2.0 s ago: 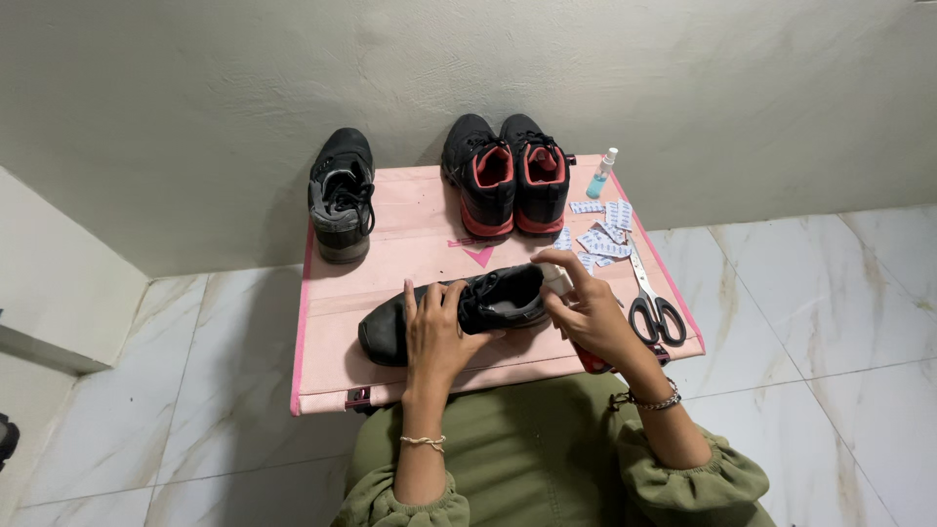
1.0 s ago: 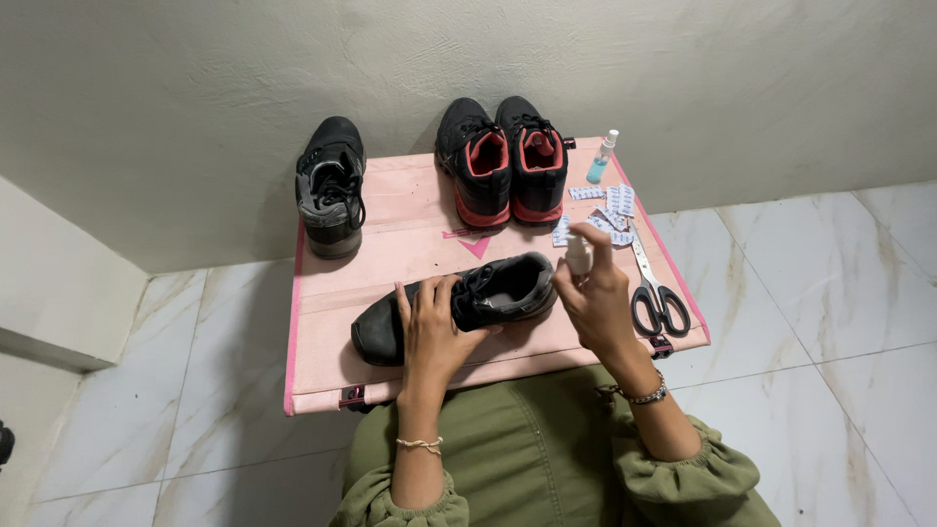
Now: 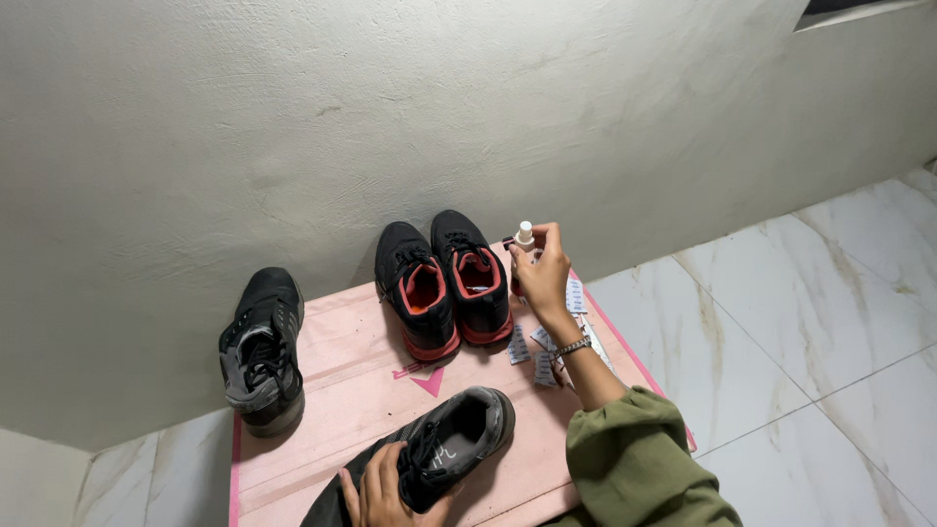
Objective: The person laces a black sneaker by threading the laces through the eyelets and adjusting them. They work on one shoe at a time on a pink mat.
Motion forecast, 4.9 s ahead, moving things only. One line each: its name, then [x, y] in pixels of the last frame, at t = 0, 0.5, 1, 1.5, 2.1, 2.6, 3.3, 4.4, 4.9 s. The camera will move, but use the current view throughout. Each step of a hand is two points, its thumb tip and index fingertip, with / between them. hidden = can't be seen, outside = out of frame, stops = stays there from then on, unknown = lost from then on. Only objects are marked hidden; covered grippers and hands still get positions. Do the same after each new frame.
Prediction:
black and grey laced sneaker: [417, 463] [414, 453] [405, 474] [396, 500] [378, 516] [390, 516] outside outside [374, 419]
tall spray bottle with white nozzle: [524, 259] [509, 245] stops
small white and blue sachet: [517, 346] [517, 346] [517, 346] [511, 351] [491, 416] [479, 416] [462, 417] [462, 473] hidden
left hand: [462, 472]/[403, 445] [463, 471]/[402, 444] [455, 480]/[404, 440] [453, 486]/[405, 446] [452, 487]/[400, 450] [457, 488]/[412, 456] [464, 474]/[415, 459] [465, 505]/[414, 463] [355, 468]/[318, 453]
right hand: [513, 247]/[529, 236] [495, 239]/[515, 218] [530, 282]/[526, 277] [526, 361]/[521, 349] [469, 417]/[448, 410] [483, 456]/[471, 379] [474, 425]/[481, 421] [497, 498]/[477, 412] [441, 433]/[493, 382]

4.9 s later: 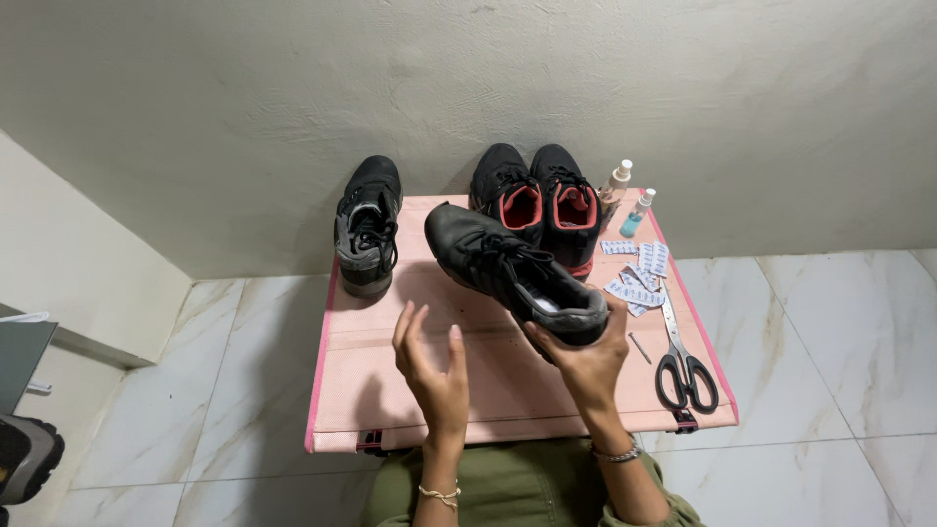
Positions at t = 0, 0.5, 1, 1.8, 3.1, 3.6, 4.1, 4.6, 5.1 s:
black and grey laced sneaker: [515, 274] [446, 207] [427, 201] [441, 222] stops
black and grey unlaced sneaker: [367, 227] [367, 227] [367, 227] [367, 226] [455, 282] [505, 335] [499, 350] [489, 360] [490, 365]
black shoelace: [376, 237] [376, 237] [376, 237] [376, 237] [443, 319] [481, 357] [435, 328] [431, 336] [436, 359]
left hand: [451, 331]/[424, 309] [409, 354]/[392, 336] [408, 353]/[395, 339] [396, 283]/[332, 274] [459, 345]/[396, 314] [473, 390]/[456, 317] [424, 359]/[403, 302] [452, 343]/[416, 332] [418, 353]/[425, 354]
right hand: [531, 325]/[586, 297] [443, 247]/[492, 240] [418, 240]/[468, 234] [469, 310]/[479, 278] [559, 274]/[564, 255] [556, 302]/[568, 293] [551, 353]/[575, 355] [493, 330]/[483, 312] [475, 351]/[468, 361]

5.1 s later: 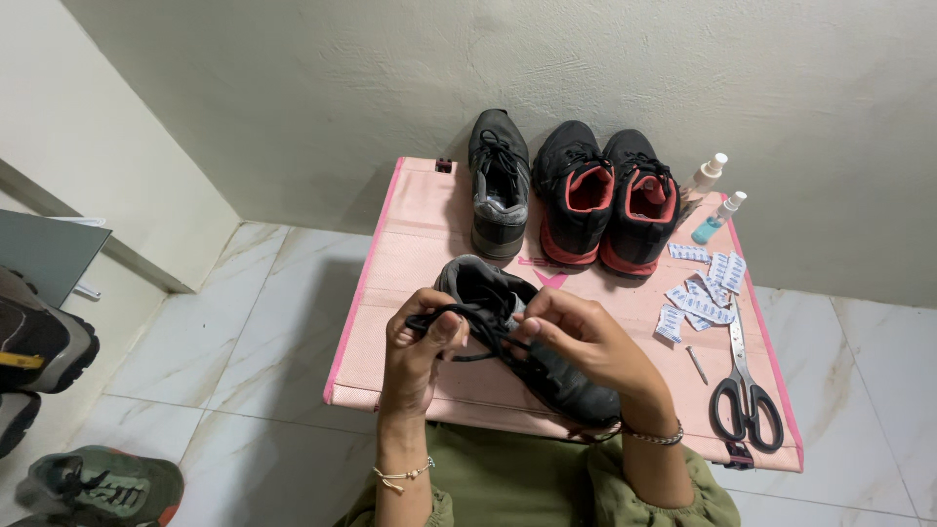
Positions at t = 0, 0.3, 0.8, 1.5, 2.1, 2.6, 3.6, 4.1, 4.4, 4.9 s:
black and grey unlaced sneaker: [527, 343] [527, 343] [527, 343] [527, 343] [510, 333] [493, 308] stops
black shoelace: [471, 325] [477, 308] [479, 301] [622, 290] [584, 302] [579, 290] [589, 337] [561, 318] [548, 320] [584, 335]
left hand: [455, 313]/[461, 316] [399, 294]/[420, 297] [466, 299]/[481, 294] [456, 312]/[454, 303] [489, 347]/[451, 321] [490, 331]/[452, 301] [531, 333]/[525, 303] [506, 312]/[507, 312] [469, 296]/[491, 283] [523, 325]/[530, 316]
right hand: [517, 322]/[507, 332] [615, 327]/[596, 291] [558, 312]/[552, 276] [663, 259]/[643, 269] [540, 298]/[526, 292] [522, 283]/[507, 268] [590, 293]/[581, 298] [550, 290]/[536, 286] [552, 350]/[549, 364] [577, 305]/[559, 306]

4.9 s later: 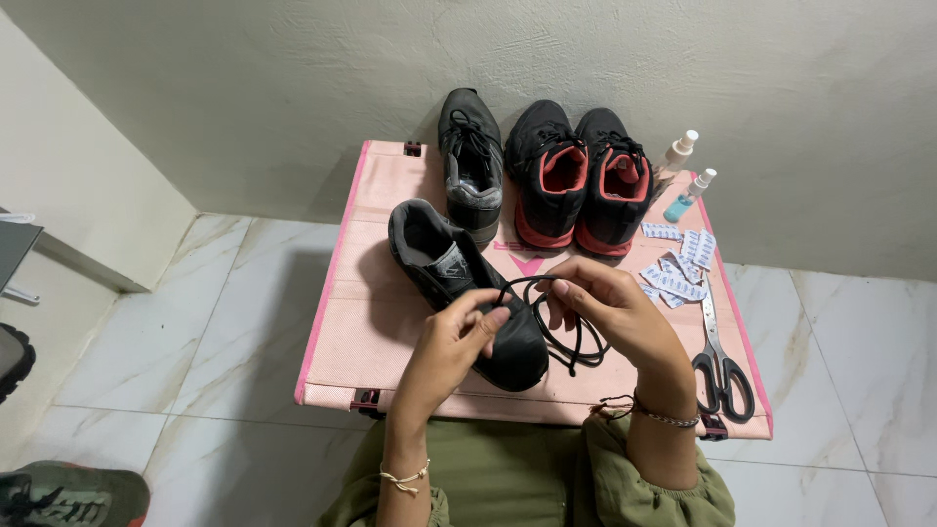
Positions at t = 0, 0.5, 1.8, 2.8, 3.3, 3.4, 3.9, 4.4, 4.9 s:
black and grey unlaced sneaker: [467, 290] [467, 290] [480, 274] stops
black shoelace: [564, 318] [526, 383] [545, 353] [538, 362] [537, 363] [537, 364] stops
left hand: [502, 309]/[508, 301] [507, 310]/[511, 289] [515, 320]/[518, 304] [501, 326]/[510, 305] [500, 327]/[509, 312] [500, 327]/[509, 312] [502, 326]/[510, 309] [507, 331]/[510, 311] [502, 335]/[510, 307]
right hand: [556, 287]/[538, 289] [513, 287]/[502, 301] [559, 315]/[553, 303] [529, 323]/[522, 314] [532, 329]/[523, 304] [533, 327]/[526, 303] [529, 331]/[527, 306] [531, 327]/[531, 307] [541, 334]/[541, 313]

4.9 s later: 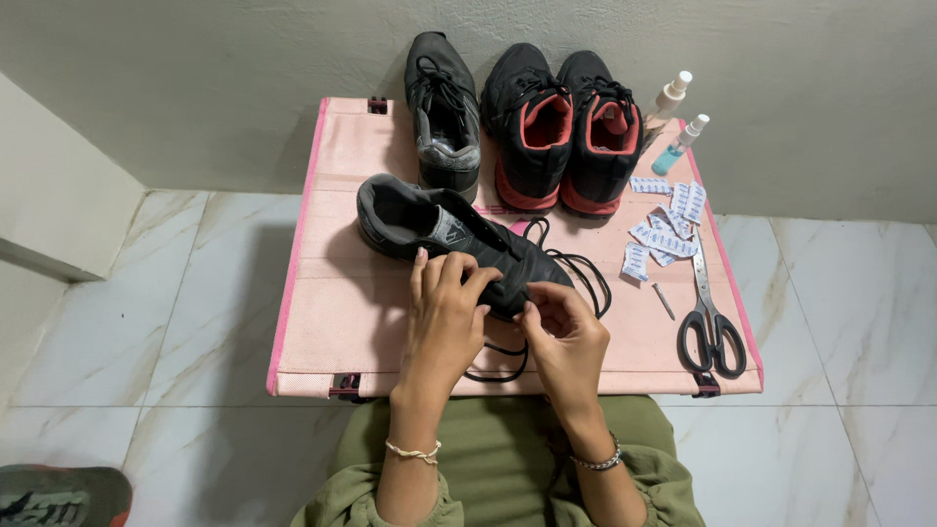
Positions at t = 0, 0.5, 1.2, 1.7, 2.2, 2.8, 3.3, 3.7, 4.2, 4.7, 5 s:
black and grey unlaced sneaker: [463, 244] [488, 249] [493, 250] [496, 255] [499, 249] [501, 249] [497, 250] stops
black shoelace: [520, 344] [532, 338] [542, 337] [600, 329] [603, 272] [610, 268] stops
left hand: [487, 310]/[495, 280] [515, 311]/[526, 295] [534, 300]/[532, 304] [524, 300]/[532, 288] [521, 307]/[526, 292] [522, 304]/[530, 287] [522, 309]/[529, 288] [521, 308]/[527, 291] [520, 307]/[529, 289] [519, 306]/[524, 281] [519, 308]/[524, 281]
right hand: [529, 307]/[529, 285] [544, 301]/[545, 281] [536, 308]/[539, 294] [659, 280]/[654, 275] [556, 309]/[559, 305] [563, 303]/[564, 308] [559, 303]/[562, 306] [554, 302]/[555, 307] [551, 297]/[553, 298] [554, 302]/[560, 301] [544, 299]/[550, 300]

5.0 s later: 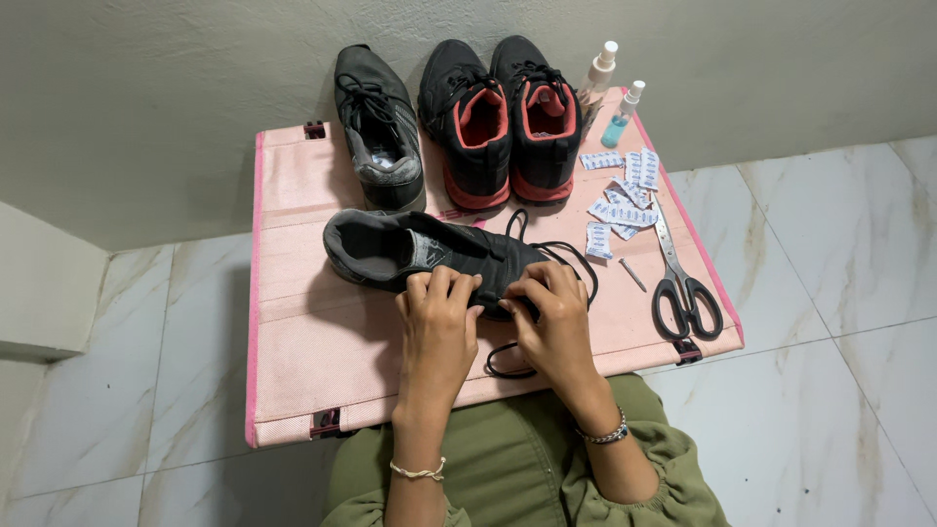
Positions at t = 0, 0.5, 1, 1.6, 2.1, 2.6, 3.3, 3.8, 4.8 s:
black and grey unlaced sneaker: [441, 259] [443, 259] [441, 257] [441, 257] [439, 258] [442, 259] [441, 262] [436, 269] [433, 284]
black shoelace: [558, 253] [562, 254] [567, 257] [563, 255] [561, 258] [567, 268] [568, 272] [566, 269] [516, 285]
left hand: [480, 312]/[479, 286] [480, 310]/[475, 279] [484, 310]/[479, 286] [472, 297]/[470, 295] [462, 283]/[460, 285] [463, 302]/[468, 276] [472, 308]/[478, 297] [409, 279]/[415, 278] [429, 286]/[439, 283]
right hand: [503, 299]/[508, 299] [509, 301]/[512, 299] [501, 299]/[504, 296] [500, 304]/[501, 295] [489, 305]/[494, 286] [476, 303]/[480, 292] [477, 299]/[482, 301] [498, 321]/[509, 309] [583, 286]/[571, 303]

